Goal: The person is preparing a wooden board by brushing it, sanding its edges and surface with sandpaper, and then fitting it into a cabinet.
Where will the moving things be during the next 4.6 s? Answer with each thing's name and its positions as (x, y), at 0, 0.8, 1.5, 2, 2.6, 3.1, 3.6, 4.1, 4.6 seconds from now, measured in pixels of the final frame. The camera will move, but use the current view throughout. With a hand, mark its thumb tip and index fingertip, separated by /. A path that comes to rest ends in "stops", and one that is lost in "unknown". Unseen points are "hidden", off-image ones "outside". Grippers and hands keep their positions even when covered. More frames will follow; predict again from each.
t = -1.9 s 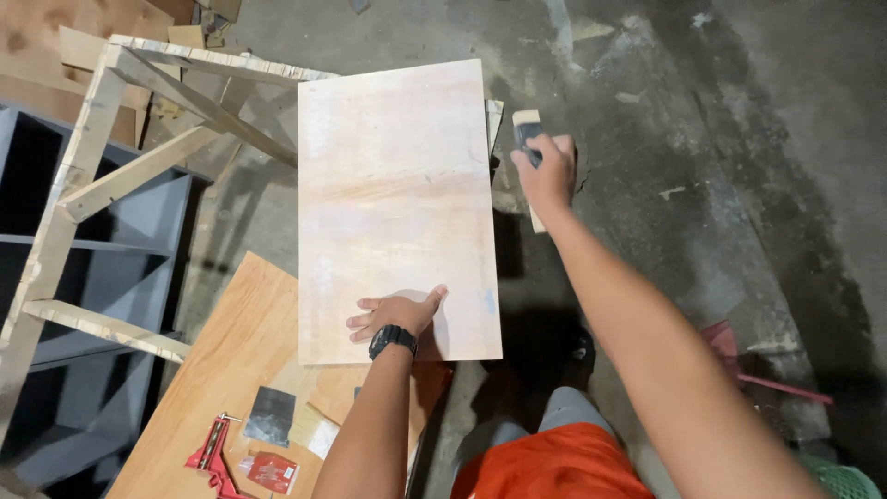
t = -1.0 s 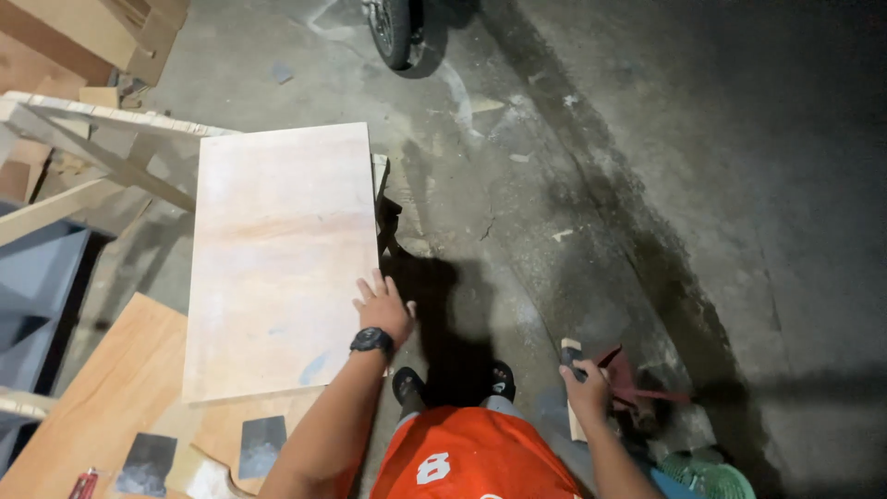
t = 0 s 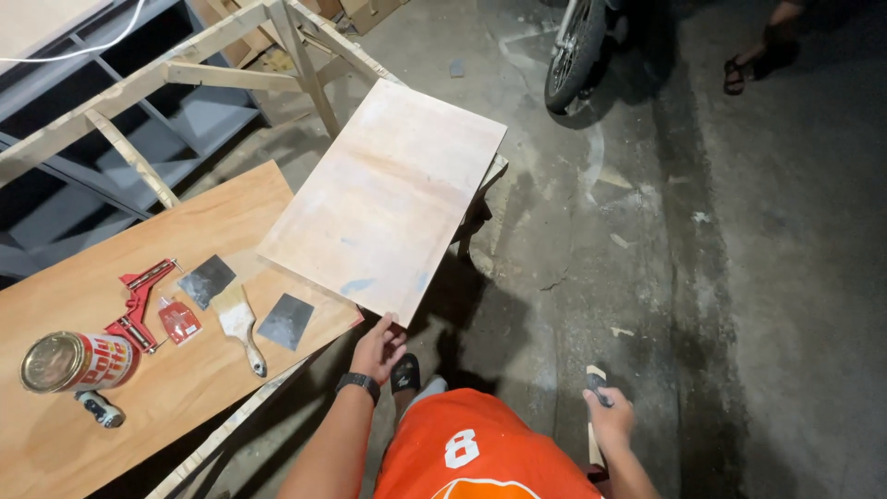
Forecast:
wooden sanding stick wrapped in dark sandpaper: (597, 412) (603, 434) (581, 371) (358, 297) (225, 382) (196, 382) stops
left hand: (390, 314)/(396, 327) (385, 301)/(387, 317) (398, 349)/(400, 354) (350, 320)/(330, 295) (225, 372)/(215, 370) (191, 367)/(177, 362) (280, 272)/(305, 265) (288, 296)/(298, 314) (302, 297)/(311, 313)
right hand: (587, 391)/(595, 392) (592, 419)/(601, 421) (569, 358)/(579, 357) (346, 291)/(356, 272) (259, 344)/(265, 331) (357, 285)/(364, 281) (275, 259)/(243, 272) (340, 269)/(330, 280) (356, 275)/(352, 284)

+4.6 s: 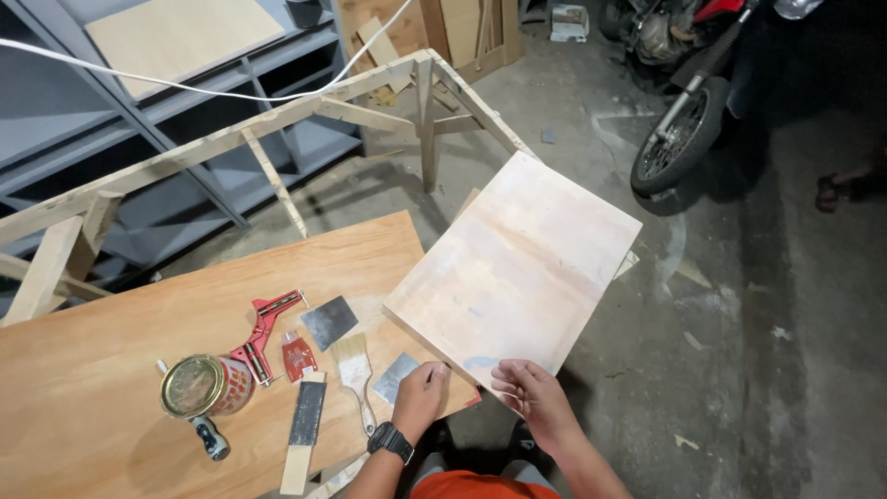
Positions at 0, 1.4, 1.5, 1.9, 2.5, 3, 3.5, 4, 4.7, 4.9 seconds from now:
pale rectangular wooden board: (516, 272) (519, 281) (524, 277) (547, 249) (832, 133) (794, 308) (705, 295) (679, 284) (699, 305) (709, 306)
left hand: (440, 366)/(445, 384) (475, 421)/(480, 377) (474, 407)/(479, 371) (481, 326)/(495, 296) (793, 215)/(781, 210) (777, 306)/(773, 316) (700, 303)/(702, 314) (679, 297)/(676, 301) (678, 331)/(681, 341) (690, 336)/(694, 339)
right hand: (512, 362)/(500, 367) (555, 345)/(548, 350) (561, 340)/(550, 344) (620, 283)/(607, 285) outside outside (733, 327)/(713, 318) (813, 268)/(806, 247) (680, 276)/(664, 255) (667, 274)/(659, 240)

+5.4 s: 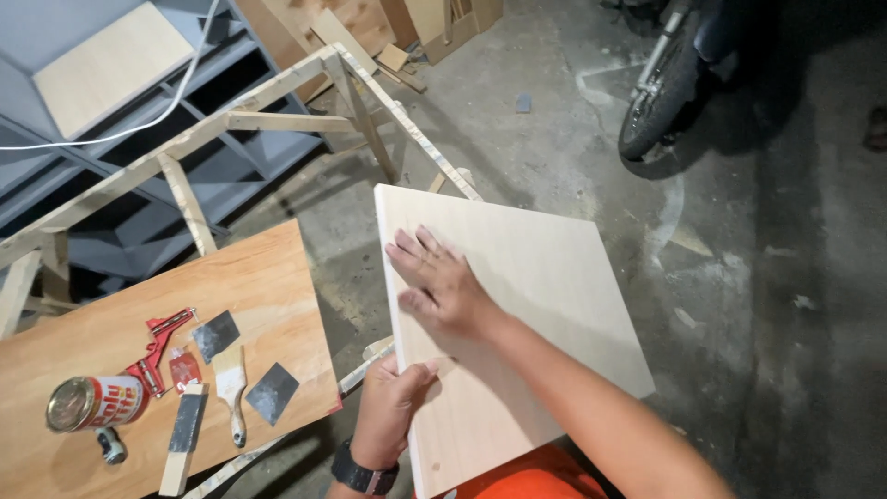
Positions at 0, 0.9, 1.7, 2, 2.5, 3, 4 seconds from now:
pale rectangular wooden board: (506, 330) (472, 305) (505, 272) (506, 280) (526, 282) (545, 277) (480, 291)
left hand: (434, 366)/(444, 362) (348, 356)/(359, 356) (295, 290)/(332, 315) (325, 300)/(318, 341) (341, 301)/(332, 335) (313, 246)/(334, 256) (337, 268)/(322, 258)
right hand: (406, 286)/(397, 243) (623, 296)/(622, 325) (659, 303)/(643, 315) (664, 310)/(648, 325) (693, 327)/(677, 349) (702, 315)/(682, 312) (645, 265)/(637, 267)

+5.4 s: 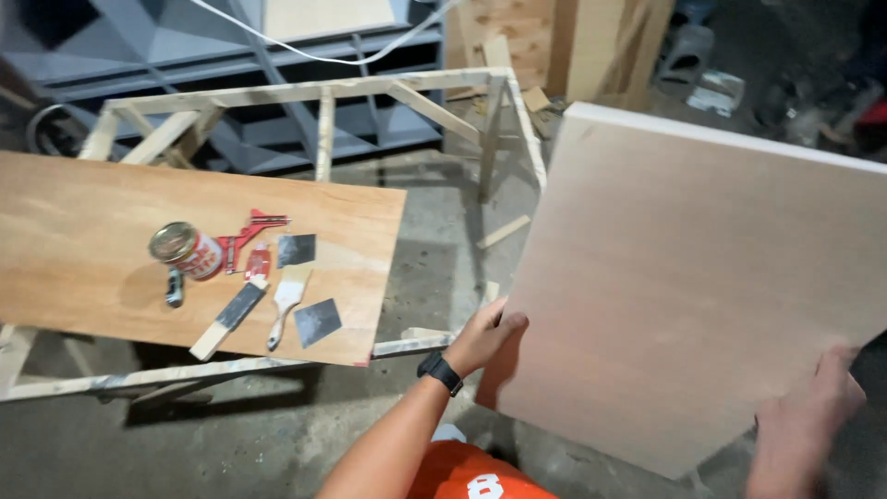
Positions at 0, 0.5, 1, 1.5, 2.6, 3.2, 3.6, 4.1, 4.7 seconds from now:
pale rectangular wooden board: (686, 284) (715, 306) (627, 287) (638, 288) (679, 210) (711, 153) (713, 154) (716, 109) outside
left hand: (522, 314)/(526, 311) (552, 339)/(576, 293) (621, 287)/(634, 283) (655, 245)/(643, 237) (634, 182)/(616, 188) (657, 154)/(644, 162) (714, 161)/(700, 170) (739, 119)/(730, 122) (681, 32)/(673, 31)
right hand: (843, 341)/(807, 353) (777, 367)/(742, 352) (652, 323)/(628, 327) (655, 330)/(636, 339) (794, 266)/(789, 253) (829, 176)/(821, 166) (818, 176)/(795, 202) (781, 136)/(758, 135) (724, 28)/(700, 29)

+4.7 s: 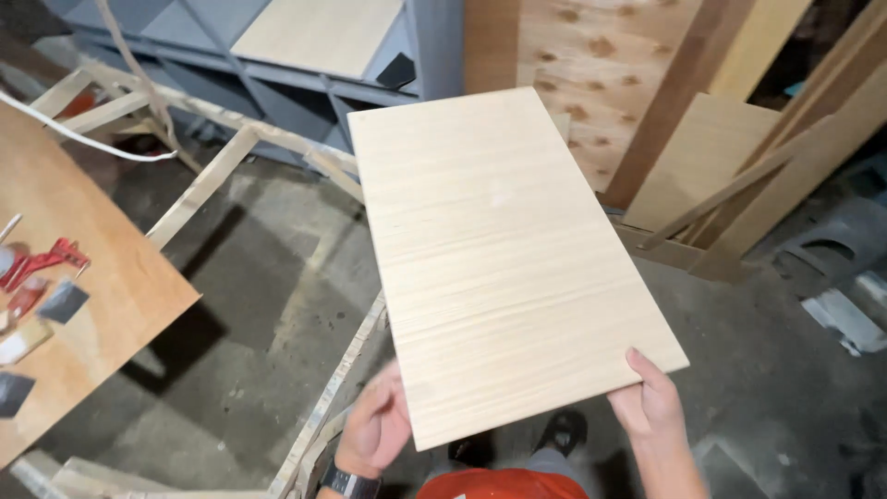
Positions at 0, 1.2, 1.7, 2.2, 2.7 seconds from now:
pale rectangular wooden board: (502, 256) (334, 60) (302, 28) (310, 33) (314, 5)
left hand: (392, 380)/(437, 350) (325, 145)/(320, 156) (295, 97)/(294, 109) (316, 87)/(311, 94) (328, 54)/(323, 59)
right hand: (627, 353)/(618, 318) (404, 29)/(395, 36) (370, 3)/(365, 12) (380, 27)/(374, 43) (406, 57)/(400, 85)

